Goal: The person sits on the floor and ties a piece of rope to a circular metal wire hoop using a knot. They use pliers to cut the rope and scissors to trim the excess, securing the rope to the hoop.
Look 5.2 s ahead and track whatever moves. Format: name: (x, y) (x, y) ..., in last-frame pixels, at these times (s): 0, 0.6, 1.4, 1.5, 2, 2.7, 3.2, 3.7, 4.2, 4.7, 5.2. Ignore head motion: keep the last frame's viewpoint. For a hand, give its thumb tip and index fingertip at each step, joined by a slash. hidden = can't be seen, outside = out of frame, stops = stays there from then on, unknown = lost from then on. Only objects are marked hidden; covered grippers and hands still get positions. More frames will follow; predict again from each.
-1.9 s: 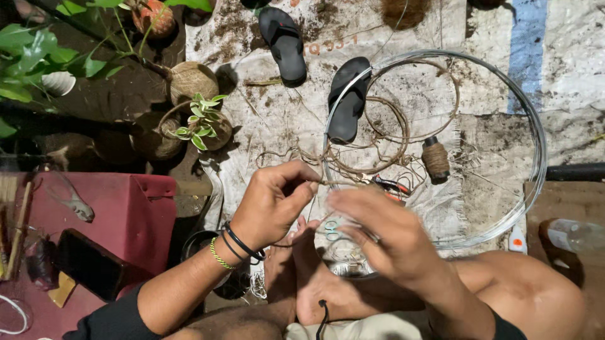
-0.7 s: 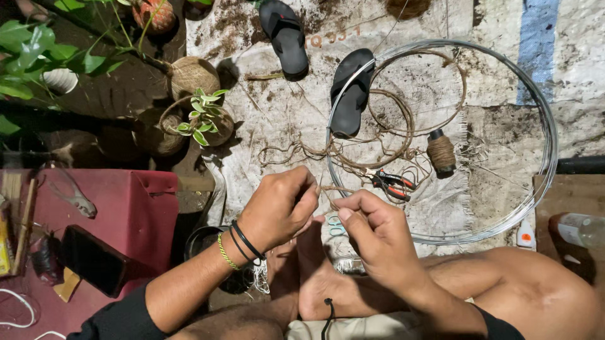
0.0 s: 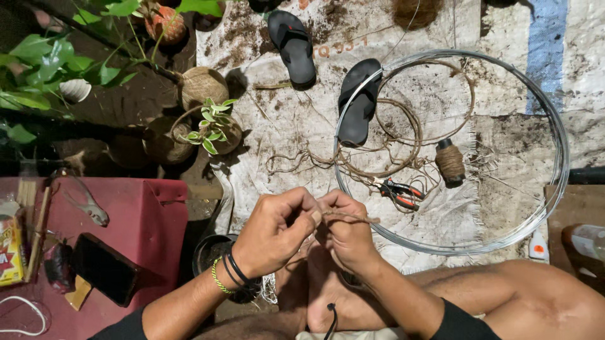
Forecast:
short wire wrapped in brown twine: (338, 217) (344, 213) (320, 200) (318, 201) (326, 199) (332, 215) (333, 209) (327, 203) (319, 200) (330, 210) (327, 213)
left hand: (316, 213)/(310, 221) (324, 214)/(325, 221) (311, 203)/(318, 204) (312, 203)/(317, 204) (310, 202)/(307, 206) (310, 215)/(307, 223) (309, 210)/(314, 207) (302, 202)/(310, 202) (304, 206)/(312, 208) (313, 208)/(310, 218) (308, 211)/(306, 221)
right hand: (321, 207)/(320, 211) (337, 187)/(337, 189) (331, 195)/(312, 182) (337, 194)/(318, 185) (336, 227)/(330, 224) (314, 200)/(311, 202) (328, 186)/(327, 190) (295, 256)/(296, 254) (338, 209)/(328, 192) (323, 233)/(317, 226) (313, 197)/(313, 199)

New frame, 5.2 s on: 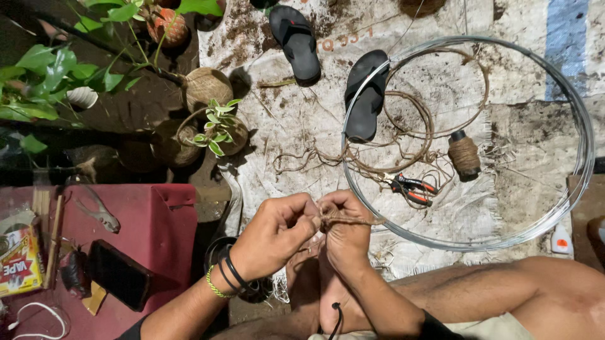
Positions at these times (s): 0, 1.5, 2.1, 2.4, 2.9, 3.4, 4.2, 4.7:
short wire wrapped in brown twine: (338, 219) (336, 220) (340, 216) (339, 217) (323, 206) (338, 213) (346, 219) (337, 202)
left hand: (317, 219)/(316, 229) (318, 219)/(326, 226) (316, 219)/(319, 209) (308, 218)/(320, 216) (310, 214)/(324, 212) (311, 215)/(322, 216) (322, 222)/(329, 225) (310, 199)/(318, 204)
right hand: (323, 201)/(323, 203) (347, 250)/(337, 254) (318, 204)/(313, 196) (323, 191)/(321, 187) (363, 227)/(341, 205) (353, 241)/(347, 242) (327, 203)/(332, 196) (319, 218)/(317, 206)

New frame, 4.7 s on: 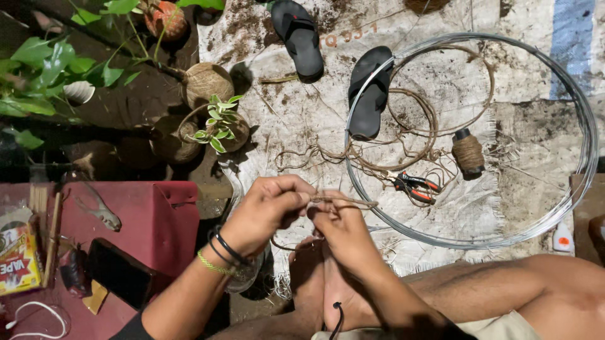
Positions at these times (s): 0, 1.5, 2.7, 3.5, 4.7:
short wire wrapped in brown twine: (333, 199) (384, 185) (393, 183) (402, 188) (400, 189)
left hand: (306, 197)/(314, 202) (366, 191)/(372, 186) (369, 192)/(375, 193) (378, 195)/(384, 189) (375, 195)/(383, 190)
right hand: (315, 216)/(313, 204) (382, 192)/(392, 169) (395, 184)/(396, 170) (416, 180)/(405, 177) (421, 182)/(418, 162)

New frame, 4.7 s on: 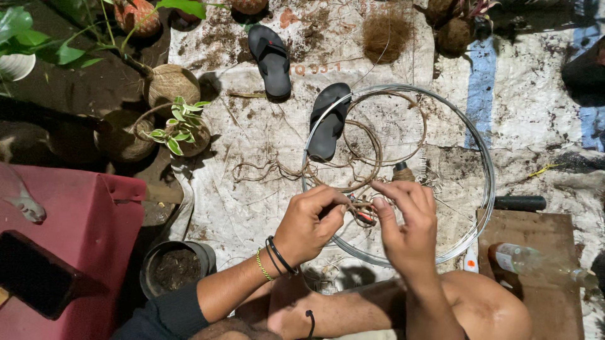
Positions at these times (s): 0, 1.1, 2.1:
right hand: (378, 200)/(377, 183) (361, 215)/(355, 199) (365, 214)/(359, 194)

